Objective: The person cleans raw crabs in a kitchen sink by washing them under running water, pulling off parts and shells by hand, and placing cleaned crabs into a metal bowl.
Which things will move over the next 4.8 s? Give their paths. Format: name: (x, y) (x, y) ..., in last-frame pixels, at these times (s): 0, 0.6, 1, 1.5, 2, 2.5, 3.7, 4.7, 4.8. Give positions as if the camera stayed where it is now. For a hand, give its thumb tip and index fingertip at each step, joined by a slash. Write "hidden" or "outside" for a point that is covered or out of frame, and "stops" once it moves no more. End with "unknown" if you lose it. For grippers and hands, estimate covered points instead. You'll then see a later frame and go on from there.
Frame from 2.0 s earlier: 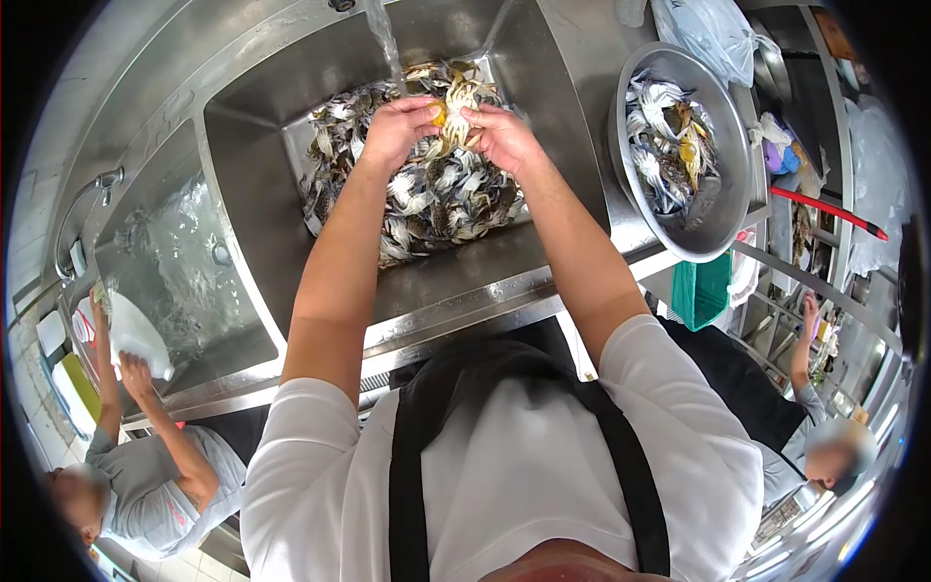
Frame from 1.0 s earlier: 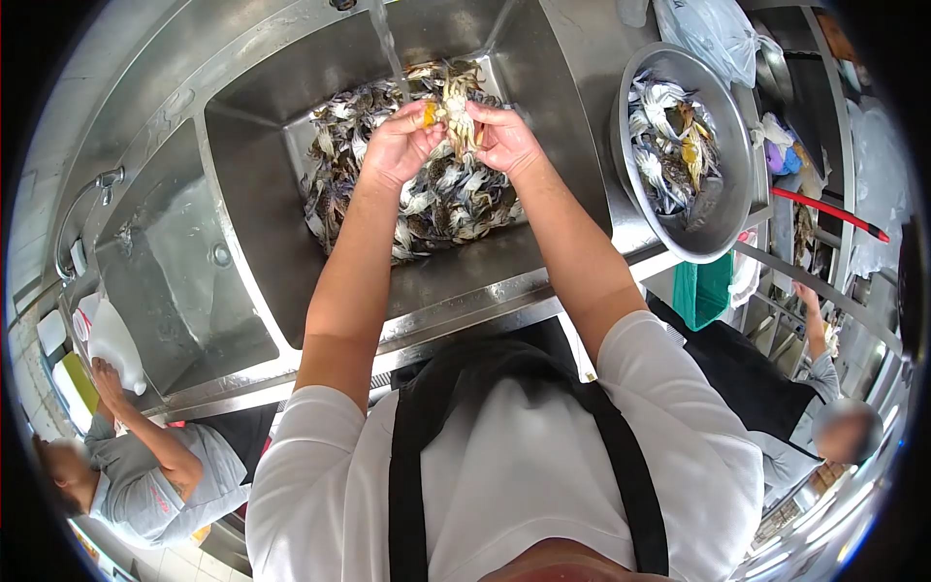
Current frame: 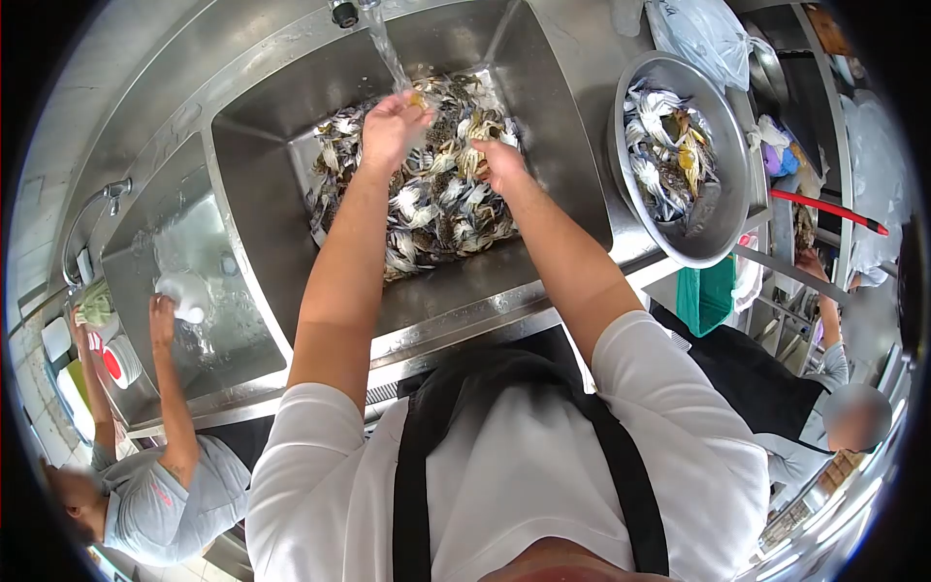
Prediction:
cream-bellied crab: (474, 148) (415, 117) (378, 89) (679, 99) (643, 120) stops
yellow crab shell flap: (416, 100) hidden hidden hidden (415, 119) (407, 119) hidden hidden hidden
yellow-legged crab: (689, 157) (689, 157) (689, 157) (689, 157) (689, 166) (704, 92) (426, 112) (433, 121) (433, 122)
yellow crab shell flap: hidden hidden hidden hidden hidden (670, 105) (403, 111) (414, 128) (412, 129)
left hand: (420, 106)/(417, 94) (376, 120)/(372, 115) (378, 147)/(376, 145) (423, 93)/(421, 88) (416, 106)/(417, 100) (410, 97)/(414, 96) (419, 118)/(414, 116) (414, 121)/(416, 121) (412, 121)/(415, 122)
right hand: (471, 140)/(472, 144) (420, 128)/(424, 120) (377, 95)/(394, 85) (691, 77)/(693, 78) (686, 159)/(693, 161) (690, 105)/(696, 87) (428, 105)/(428, 99) (436, 114)/(429, 113) (438, 113)/(429, 113)

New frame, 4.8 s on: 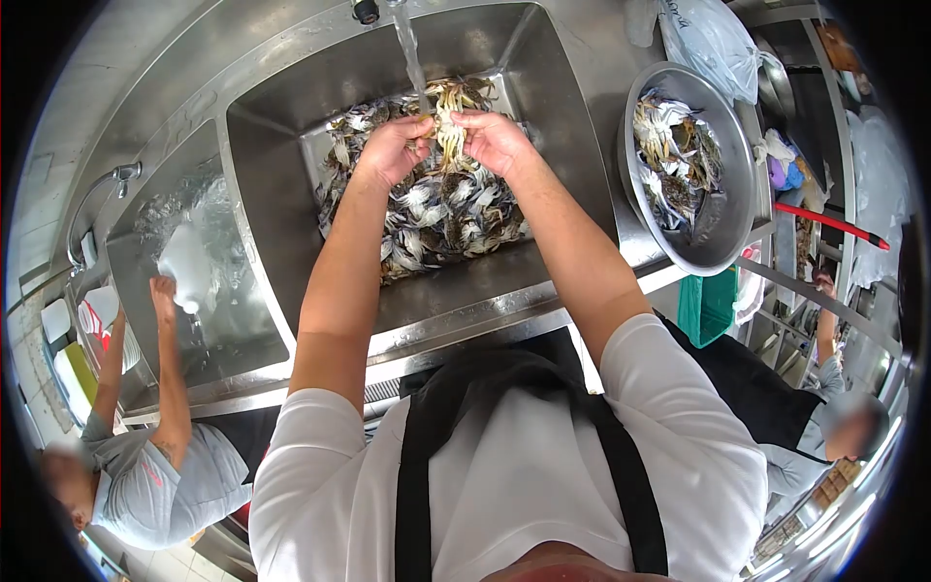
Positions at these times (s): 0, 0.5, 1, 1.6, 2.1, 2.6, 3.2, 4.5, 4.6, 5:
yellow crab shell flap: hidden hidden hidden hidden hidden hidden hidden (457, 124) (447, 126) (435, 119)
yellow-legged crab: (449, 121) (459, 121) (460, 123) (438, 107) (427, 103) (440, 104) (449, 102) (689, 124) stops
yellow crab shell flap: (428, 127) (405, 106) hidden hidden hidden hidden (412, 119) (466, 130) (457, 131) (468, 127)
left hand: (429, 119)/(431, 121) (404, 98)/(416, 100) (459, 108)/(455, 112) (425, 107)/(425, 110) (416, 99)/(414, 107) (426, 103)/(427, 108) (418, 92)/(435, 96) (446, 118)/(450, 106) (429, 115)/(443, 106) (416, 114)/(426, 108)
right hand: (454, 113)/(446, 112) (467, 111)/(461, 108) (470, 106)/(466, 101) (450, 106)/(443, 98) (435, 104)/(432, 96) (446, 100)/(448, 94) (459, 97)/(459, 91) (473, 126)/(472, 114) (472, 126)/(472, 121) (484, 123)/(481, 115)

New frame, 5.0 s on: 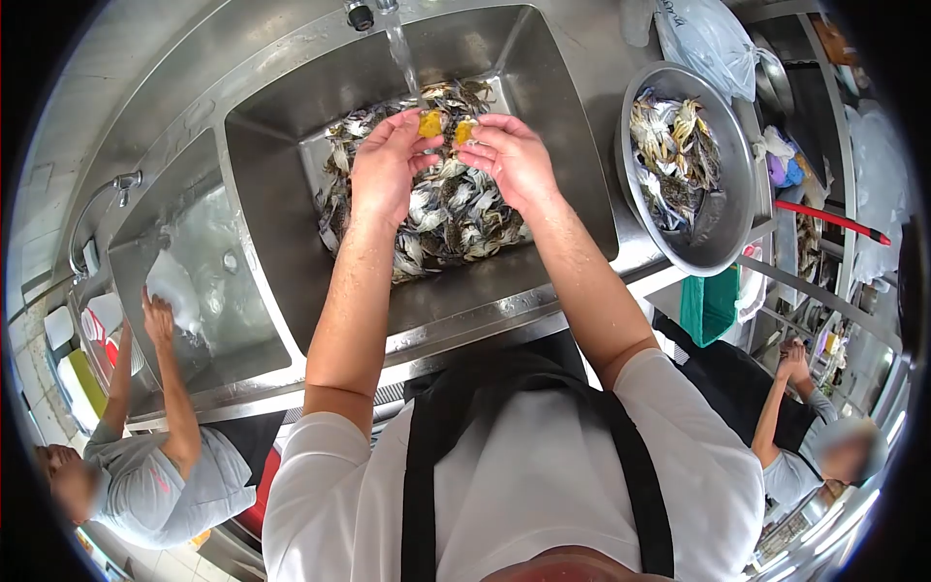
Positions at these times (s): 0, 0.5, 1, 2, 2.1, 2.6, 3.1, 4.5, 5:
yellow crab shell flap: (431, 125) (433, 127) (446, 138) hidden hidden hidden hidden hidden hidden
brown crab with white belly: hidden hidden hidden hidden hidden (402, 176) (419, 176) (440, 104) (426, 107)
left hand: (411, 121)/(422, 114) (425, 130)/(423, 118) (431, 128)/(431, 124) (452, 42)/(455, 56) (459, 37)/(446, 53) (409, 198)/(404, 188) (433, 196)/(422, 182) (429, 98)/(431, 86) (439, 94)/(429, 82)
right hand: (480, 128)/(477, 120) (471, 124)/(459, 118) (458, 127)/(451, 118) (489, 165)/(488, 157) (454, 143)/(448, 143) (386, 84)/(395, 91) (464, 179)/(467, 180) (597, 265)/(603, 263) (585, 258)/(591, 257)

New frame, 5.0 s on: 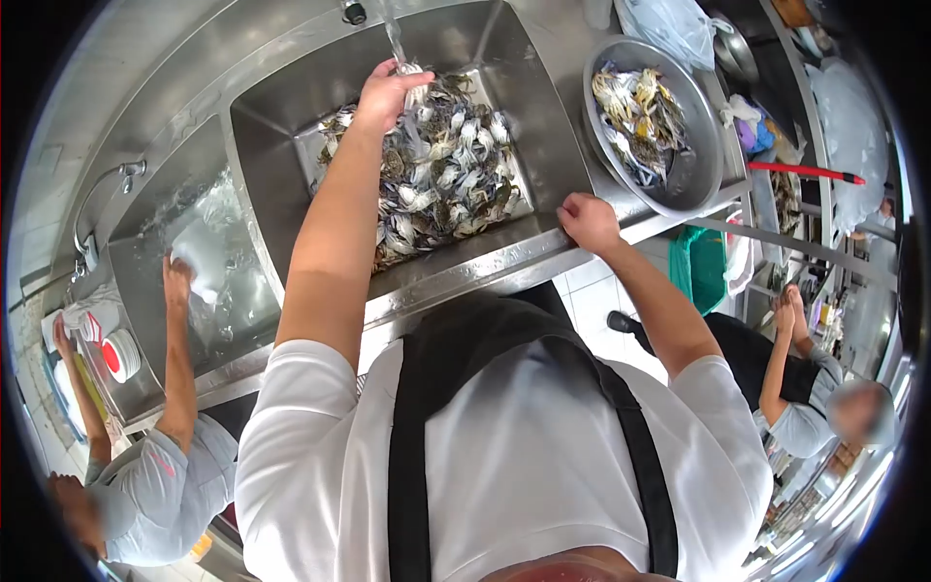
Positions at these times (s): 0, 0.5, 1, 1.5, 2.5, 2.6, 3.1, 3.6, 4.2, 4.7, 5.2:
brown crab with white belly: (413, 84) (402, 80) (516, 30) hidden hidden hidden hidden hidden hidden hidden hidden
white-legged crab: hidden hidden hidden (378, 140) (403, 72) (386, 69) (605, 43) hidden hidden hidden hidden
olive crab with cream legs: hidden hidden hidden hidden hidden hidden hidden (426, 99) (394, 84) (399, 97) (395, 104)
left hand: (424, 72)/(415, 64) (387, 60)/(386, 55) (399, 152)/(384, 155) (397, 146)/(379, 146) (392, 80)/(399, 79) (393, 94)/(400, 91) (440, 143)/(439, 137) (434, 108)/(425, 101) (386, 86)/(381, 84) (393, 99)/(389, 99) (391, 105)/(390, 100)
right hand: (564, 211)/(570, 211) (405, 72)/(404, 71) (522, 37)/(533, 29) (548, 92)/(552, 82) (404, 82)/(406, 80) (386, 77)/(390, 77) (606, 59)/(616, 50) (475, 95)/(476, 91) (409, 83)/(405, 88) (412, 88)/(408, 96) (410, 96)/(409, 100)

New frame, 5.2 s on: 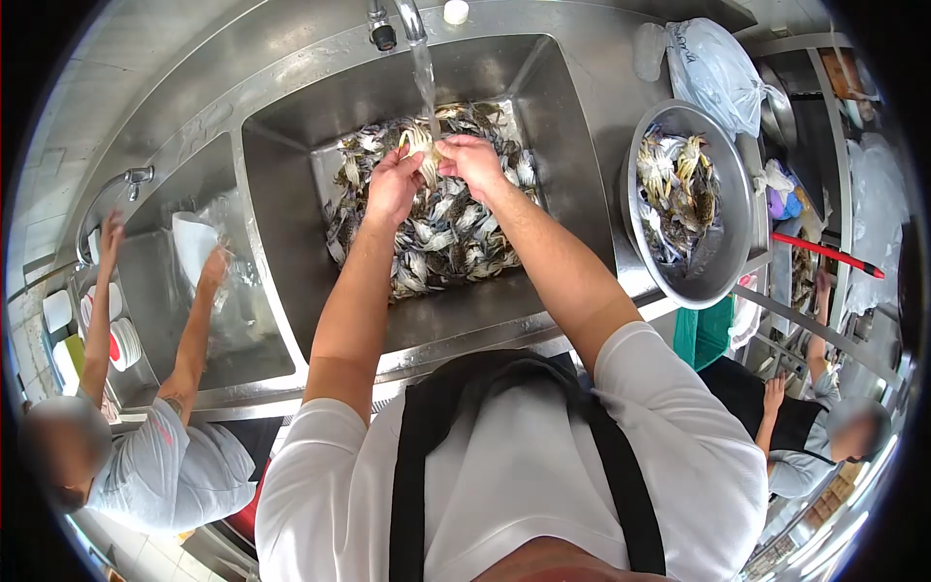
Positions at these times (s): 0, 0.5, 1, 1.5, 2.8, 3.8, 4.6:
olive crab with cream legs: (422, 150) (426, 153) (419, 137) (424, 142) (439, 133) (448, 126) (672, 170)
left hand: (417, 152)/(416, 145) (421, 156)/(422, 150) (415, 134)/(419, 125) (413, 137)/(425, 132) (440, 117)/(434, 122) (454, 94)/(454, 92) (507, 127)/(506, 122)
right hand: (438, 143)/(437, 146) (443, 149)/(440, 154) (433, 130)/(434, 133) (439, 128)/(437, 134) (438, 144)/(442, 138) (432, 136)/(439, 120) (553, 145)/(560, 133)

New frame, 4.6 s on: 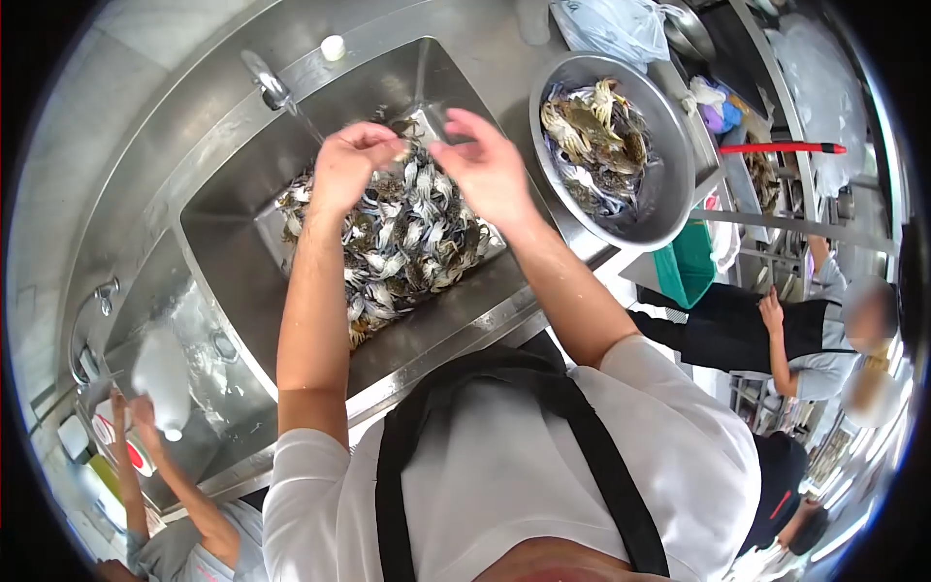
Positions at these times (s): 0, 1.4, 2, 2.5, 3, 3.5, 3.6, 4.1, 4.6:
small beige shell piece: (400, 150) (490, 54) stops
blue and white crab: hidden hidden (378, 219) (322, 156) (322, 151) (330, 139) (330, 140) (334, 147) (337, 153)
small pale crab: hidden hidden hidden hidden (377, 228) (278, 165) (279, 161) (285, 169) (293, 167)
left hand: (396, 144)/(394, 140) (408, 248)/(398, 237) (367, 207)/(369, 208) (396, 247)/(383, 242) (384, 238)/(377, 227) (316, 152)/(299, 158) (316, 154)/(301, 160) (318, 153)/(305, 160) (321, 158)/(312, 160)
right hand: (438, 145)/(444, 131) (426, 226)/(426, 222) (383, 232)/(376, 203) (300, 143)/(308, 154) (326, 114)/(306, 140) (327, 141)/(324, 127) (327, 145)/(323, 134) (335, 147)/(326, 139) (333, 161)/(330, 150)

